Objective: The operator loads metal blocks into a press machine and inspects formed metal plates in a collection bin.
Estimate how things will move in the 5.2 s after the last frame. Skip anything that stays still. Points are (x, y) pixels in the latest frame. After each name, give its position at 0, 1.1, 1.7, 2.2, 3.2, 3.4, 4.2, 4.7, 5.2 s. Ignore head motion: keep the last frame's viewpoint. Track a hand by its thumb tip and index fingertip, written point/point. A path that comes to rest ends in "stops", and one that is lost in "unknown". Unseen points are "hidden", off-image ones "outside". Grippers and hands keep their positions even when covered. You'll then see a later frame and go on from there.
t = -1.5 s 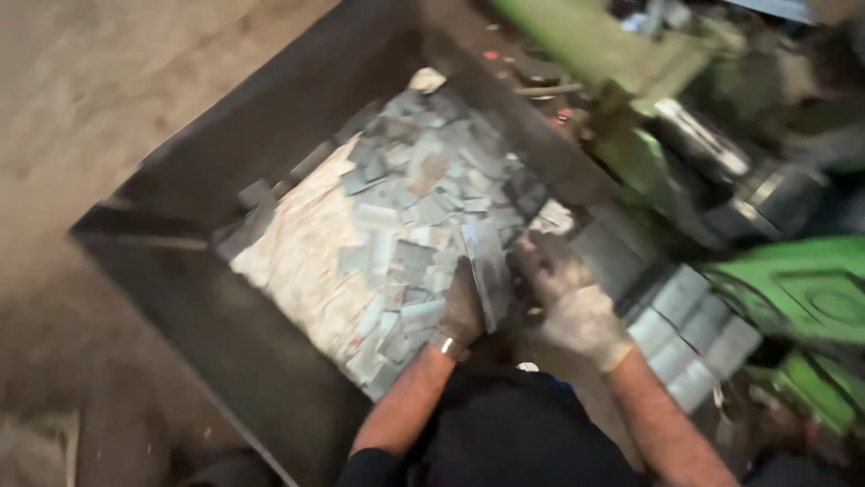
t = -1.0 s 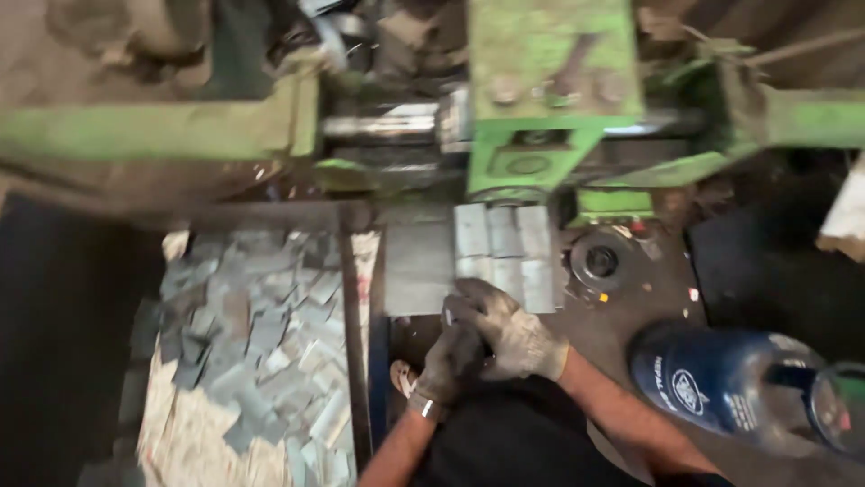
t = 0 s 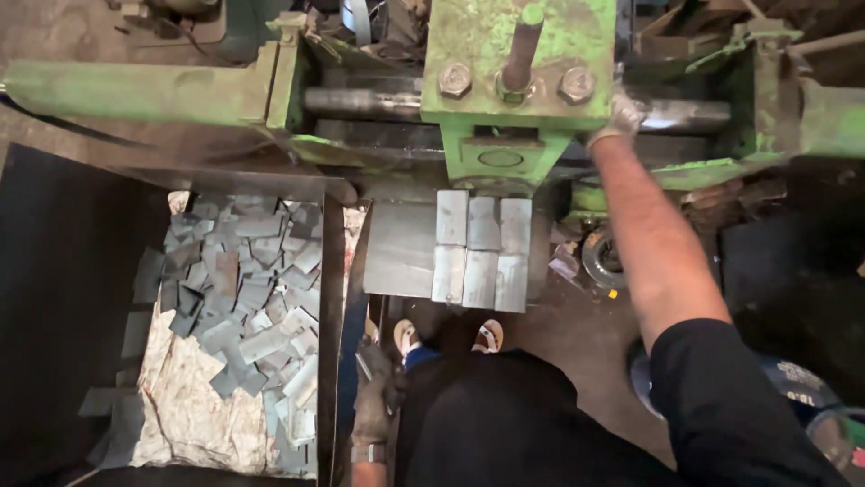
bunch of flat metal blanks: (365, 365) (365, 302) (340, 313) (374, 295) (421, 285) (417, 279) (393, 298) (411, 291) (422, 282)
stamped grey metal plate: hidden hidden hidden (619, 177) (485, 282) (485, 272) stops
stamped grey metal plate: hidden hidden hidden hidden hidden hidden hidden (632, 199) (465, 279)
left hand: (379, 372)/(385, 364) (377, 311)/(382, 321) (355, 315)/(362, 313) (384, 306)/(391, 305) (433, 292)/(428, 266) (429, 292)/(434, 276) (407, 294)/(399, 277) (426, 295)/(417, 273) (429, 291)/(430, 264)
right hand: (585, 95)/(600, 87) (515, 298)/(530, 287) (623, 130)/(637, 126) (628, 192)/(639, 180) (473, 312)/(500, 277) (492, 285)/(519, 253) (624, 88)/(640, 91) (646, 203)/(657, 183) (475, 288)/(481, 264)

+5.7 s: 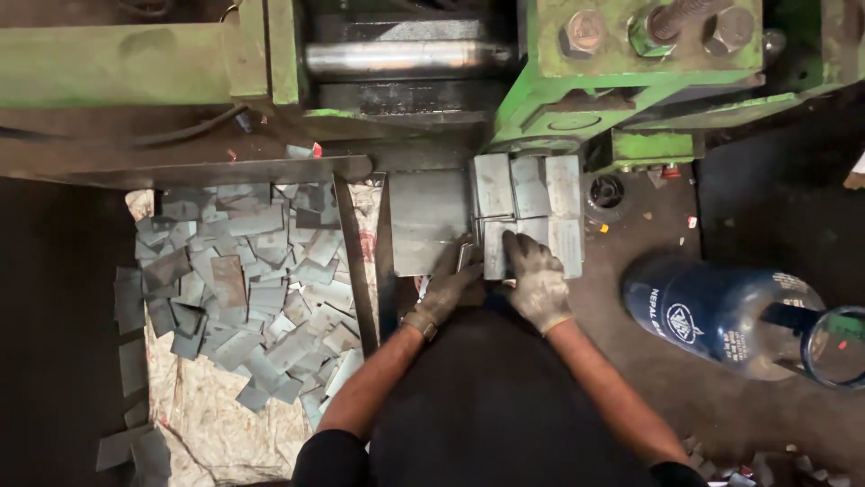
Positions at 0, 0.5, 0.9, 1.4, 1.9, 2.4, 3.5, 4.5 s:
bunch of flat metal blanks: (466, 257) (491, 254) (598, 233) (764, 47) (706, 25) hidden hidden hidden
stamped grey metal plate: (499, 250) (511, 248) (522, 245) stops
left hand: (480, 268)/(471, 237) (500, 282)/(504, 245) (599, 267)/(605, 267) (608, 248)/(598, 218) (556, 258)/(550, 233) (551, 260)/(546, 236) (521, 258)/(531, 258) (512, 283)/(514, 264)
right hand: (497, 285)/(509, 232) (505, 307)/(516, 233) (615, 285)/(641, 208) (751, 95)/outside (717, 78)/outside (646, 70)/(627, 3) (711, 54)/(729, 25) (625, 189)/(626, 185)

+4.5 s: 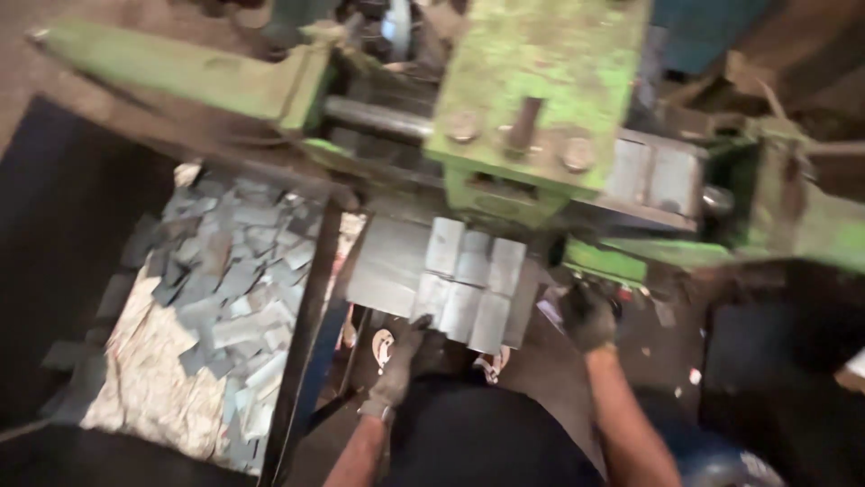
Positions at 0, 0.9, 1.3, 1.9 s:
left hand: (414, 332)/(430, 320) (277, 361)/(255, 352) (290, 377)/(284, 367) (297, 360)/(297, 359)
right hand: (568, 299)/(571, 297) (300, 309)/(297, 288) (313, 304)/(308, 296) (324, 277)/(321, 270)

